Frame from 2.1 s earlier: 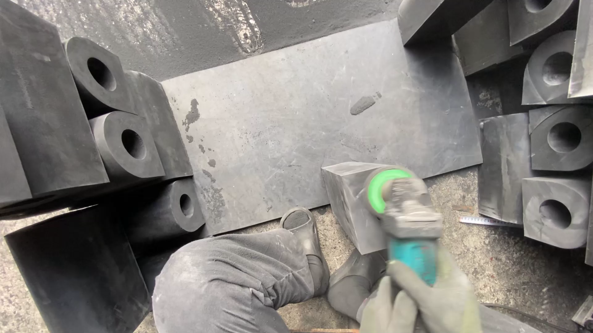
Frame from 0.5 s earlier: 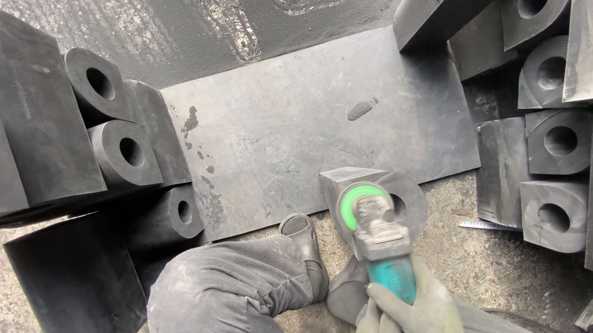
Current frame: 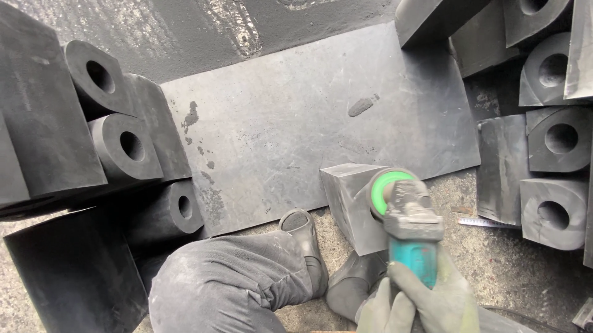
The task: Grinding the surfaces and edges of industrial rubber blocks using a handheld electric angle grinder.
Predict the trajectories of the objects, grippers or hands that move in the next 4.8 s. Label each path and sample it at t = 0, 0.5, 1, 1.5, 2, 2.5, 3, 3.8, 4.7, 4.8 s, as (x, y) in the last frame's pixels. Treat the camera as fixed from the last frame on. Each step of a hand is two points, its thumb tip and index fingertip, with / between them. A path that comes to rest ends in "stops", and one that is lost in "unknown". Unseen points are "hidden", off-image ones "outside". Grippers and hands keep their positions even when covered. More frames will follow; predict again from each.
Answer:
teal angle grinder with green disc: (413, 238) (410, 240) (390, 252) (417, 237) (428, 242) (399, 255) (391, 255) (405, 240) (397, 254) (431, 247)
left hand: (413, 296)/(403, 284) (416, 294)/(408, 284) (413, 294)/(407, 284) (417, 293)/(410, 286) (417, 291)/(412, 295) (421, 299)/(415, 297) (416, 292)/(407, 296) (409, 300)/(401, 285) (415, 294)/(406, 292) (412, 294)/(406, 295)
right hand: (393, 267)/(407, 247) (386, 267)/(407, 244) (386, 282)/(398, 247) (400, 285)/(401, 257) (405, 293)/(400, 270) (389, 288)/(401, 251) (380, 279)/(401, 251) (392, 262)/(407, 245) (384, 281)/(407, 253) (411, 298)/(407, 274)

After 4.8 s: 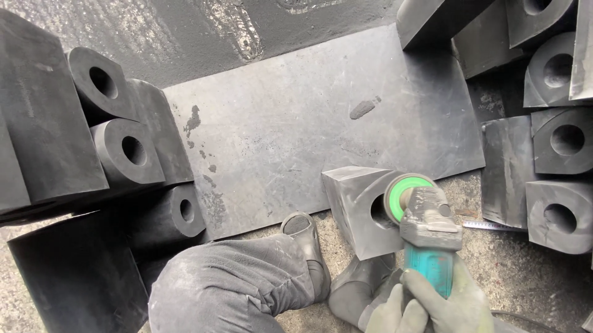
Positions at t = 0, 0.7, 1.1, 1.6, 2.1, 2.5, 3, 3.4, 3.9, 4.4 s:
teal angle grinder with green disc: (430, 246) (393, 255) (394, 250) (402, 244) (421, 237) (437, 243) (440, 255) (416, 249) (401, 255) (410, 249)
left hand: (412, 294)/(405, 295) (407, 297)/(399, 291) (421, 301)/(413, 288) (417, 294)/(411, 285) (413, 299)/(406, 278) (429, 312)/(424, 298) (421, 308)/(420, 303) (409, 296)/(407, 280) stops
right hand: (410, 298)/(405, 274) (382, 283)/(403, 251) (379, 276)/(402, 246) (386, 272)/(406, 248) (395, 262)/(414, 248) (422, 272)/(432, 259) (433, 263)/(422, 251) (407, 259)/(400, 254) (394, 263)/(396, 260) (404, 259)/(396, 259)

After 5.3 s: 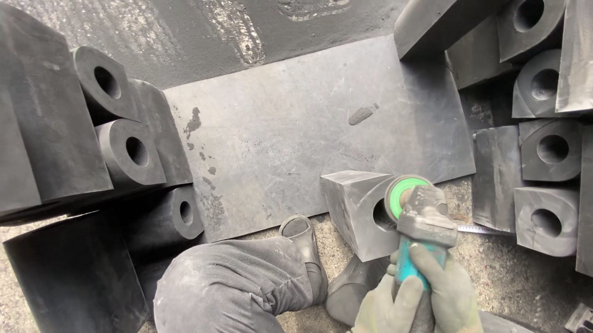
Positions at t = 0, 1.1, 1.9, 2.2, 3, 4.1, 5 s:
teal angle grinder with green disc: (423, 242) (402, 246) (394, 245) (386, 250) (389, 241) (411, 241) (421, 237)
right hand: (414, 249)/(402, 249) (395, 255)/(388, 253) (390, 254)/(385, 255) (378, 258)/(378, 254) (385, 247)/(381, 243) (405, 246)/(394, 248) (414, 241)/(401, 241)

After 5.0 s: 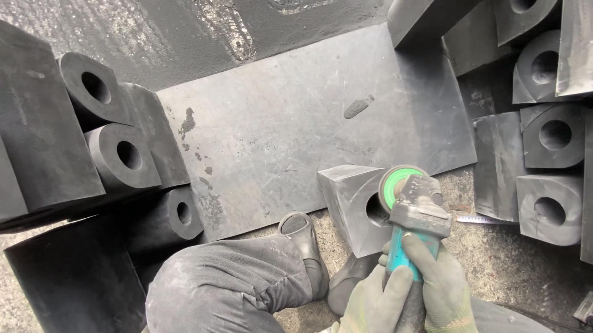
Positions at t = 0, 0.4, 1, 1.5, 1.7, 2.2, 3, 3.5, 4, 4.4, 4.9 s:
teal angle grinder with green disc: (417, 233) (404, 238) (417, 235) (397, 240) (398, 239) (409, 234) (406, 238) (384, 252) (395, 246) (405, 239) (416, 235)
left hand: (408, 290)/(406, 266) (406, 271)/(406, 265) (405, 277)/(405, 259) (402, 277)/(400, 258) (404, 278)/(402, 267) (401, 282)/(393, 267) (396, 288)/(393, 272) (401, 307)/(384, 294) (393, 288)/(396, 268) (399, 291)/(394, 271) (399, 277)/(403, 260)
right hand: (410, 238)/(396, 238) (398, 245)/(388, 250) (407, 243)/(398, 240) (389, 250)/(385, 250) (388, 248)/(386, 252) (398, 241)/(388, 246) (394, 249)/(388, 247) (377, 262)/(383, 257) (384, 258)/(384, 251) (393, 252)/(392, 249) (406, 239)/(397, 237)

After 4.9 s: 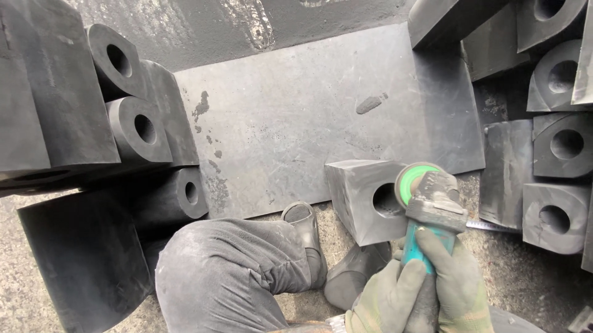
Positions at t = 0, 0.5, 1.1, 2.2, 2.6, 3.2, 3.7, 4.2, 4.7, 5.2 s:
teal angle grinder with green disc: (432, 231) (417, 229) (405, 232) (565, 317) (564, 323) (564, 326) (556, 328) (474, 294) (427, 275) (356, 249)
dark D-shaped rubber block with a bore: (372, 200) (372, 200) (372, 200) (372, 200) (372, 200) (373, 187) (361, 148) (298, 143) (341, 146) (372, 152)
left hand: (412, 269)/(415, 256) (406, 272)/(405, 259) (404, 279)/(404, 270) (361, 174)/(341, 142) (418, 267)/(417, 211) (421, 213)/(406, 172) (394, 103)/(362, 91) (269, 99)/(261, 105) (292, 139)/(301, 147) (319, 146)/(313, 152)
right hand: (422, 234)/(411, 232) (408, 236)/(397, 241) (403, 241)/(395, 245) outside/(548, 285) outside/(554, 294) outside/(554, 293) outside/(544, 299) unknown

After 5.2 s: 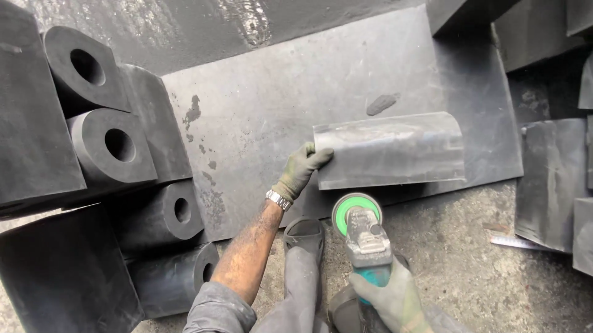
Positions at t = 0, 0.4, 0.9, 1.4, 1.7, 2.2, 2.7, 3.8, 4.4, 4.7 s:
teal angle grinder with green disc: (371, 264) (351, 255) (335, 252) (409, 247) (369, 250) (437, 240) (428, 243) (478, 242) (469, 240) (466, 244)
dark D-shaped rubber block with a bore: (389, 152) (389, 146) (389, 146) (389, 148) (389, 147) (386, 147) (384, 148) (371, 92) (351, 123) (352, 123)
left hand: (329, 146)/(322, 152) (328, 148)/(325, 151) (328, 150)/(325, 153) (328, 151)/(324, 153) (325, 150)/(325, 152) (323, 149)/(322, 149) (320, 149)/(321, 148) (316, 113)/(309, 126) (346, 173)/(379, 187) (301, 106)/(288, 102)
right hand: (354, 275)/(363, 260) (333, 267)/(344, 249) (316, 265)/(331, 245) (387, 255)/(394, 249) (351, 262)/(360, 252) (418, 245)/(414, 245) (410, 251)/(408, 248) (467, 245)/(462, 234) (458, 245)/(453, 233) (455, 245)/(449, 236)

